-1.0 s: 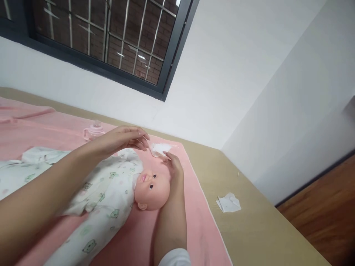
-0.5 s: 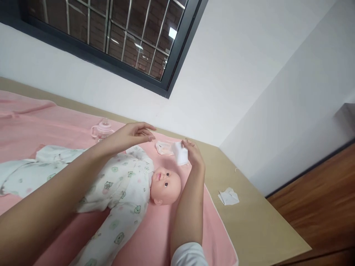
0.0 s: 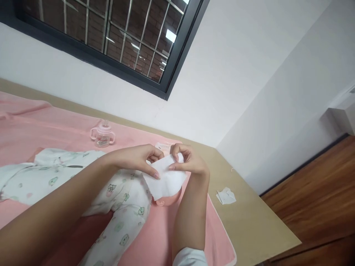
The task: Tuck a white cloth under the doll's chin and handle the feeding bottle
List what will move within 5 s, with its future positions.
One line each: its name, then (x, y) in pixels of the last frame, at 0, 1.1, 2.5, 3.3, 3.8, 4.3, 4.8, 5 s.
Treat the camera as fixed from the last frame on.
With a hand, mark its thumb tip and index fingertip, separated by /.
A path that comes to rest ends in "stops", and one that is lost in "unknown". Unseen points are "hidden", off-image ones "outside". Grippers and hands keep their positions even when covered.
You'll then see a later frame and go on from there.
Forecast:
white cloth: (165, 177) (151, 175) (149, 184) (154, 176) (157, 173) (158, 172) (156, 183) (156, 183)
left hand: (162, 178)/(162, 169) (158, 172)/(154, 172) (154, 176)/(150, 173) (154, 170)/(158, 170) (156, 168)/(161, 168) (157, 167)/(159, 166) (157, 175)/(158, 174) (160, 176)/(157, 174)
right hand: (167, 169)/(178, 161) (168, 163)/(161, 147) (172, 157)/(170, 155) stops

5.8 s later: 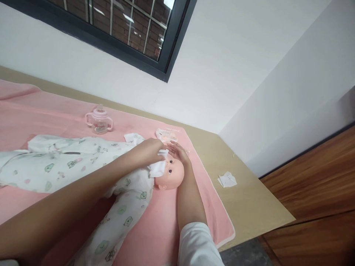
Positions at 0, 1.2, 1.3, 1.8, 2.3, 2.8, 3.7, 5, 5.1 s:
white cloth: (158, 165) (154, 171) (154, 171) (153, 165) (155, 161) (157, 161) (151, 146) (177, 146) (175, 147)
left hand: (161, 157)/(157, 155) (158, 163)/(153, 159) (156, 162)/(152, 158) (155, 157)/(156, 158) (156, 156)/(159, 158) (157, 154)/(159, 156) (158, 139)/(158, 140) (88, 105)/(86, 104) (79, 103)/(77, 102)
right hand: (173, 144)/(172, 141) (172, 144)/(171, 141) (172, 144)/(172, 141) (172, 144)/(172, 141) (172, 144)/(171, 141) (172, 144)/(172, 141) (179, 134)/(179, 124) (182, 143)/(183, 138) (180, 144)/(181, 141)

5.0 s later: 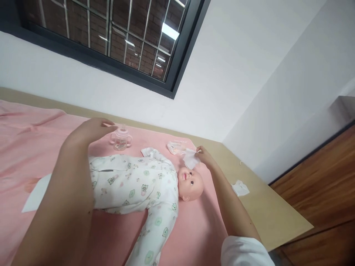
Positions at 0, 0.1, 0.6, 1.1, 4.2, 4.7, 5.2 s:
white cloth: (191, 159) (189, 160) (183, 139) (175, 145) (194, 152) hidden hidden
feeding bottle with pink handles: (121, 139) (121, 139) (121, 139) (121, 139) (166, 159) stops
clear plastic bottle cap: (197, 163) (197, 163) (197, 163) (197, 163) (202, 156) (210, 155) (201, 155)
left hand: (120, 128)/(115, 127) (113, 127)/(108, 125) (123, 122)/(121, 123) (126, 123)/(124, 124) (172, 170)/(176, 149) (174, 169)/(184, 148) (186, 172)/(185, 140)
right hand: (196, 156)/(196, 151) (194, 157)/(195, 154) (188, 140)/(188, 138) (184, 146)/(182, 142) (196, 153)/(201, 151) (200, 167)/(202, 143) (187, 177)/(193, 140)

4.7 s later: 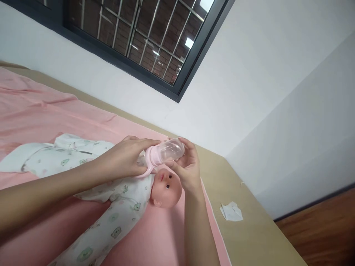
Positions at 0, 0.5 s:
clear plastic bottle cap: (174, 149) (167, 148)
left hand: (146, 163)/(163, 144) (154, 167)/(163, 134)
right hand: (166, 163)/(178, 140) (152, 172)/(169, 134)

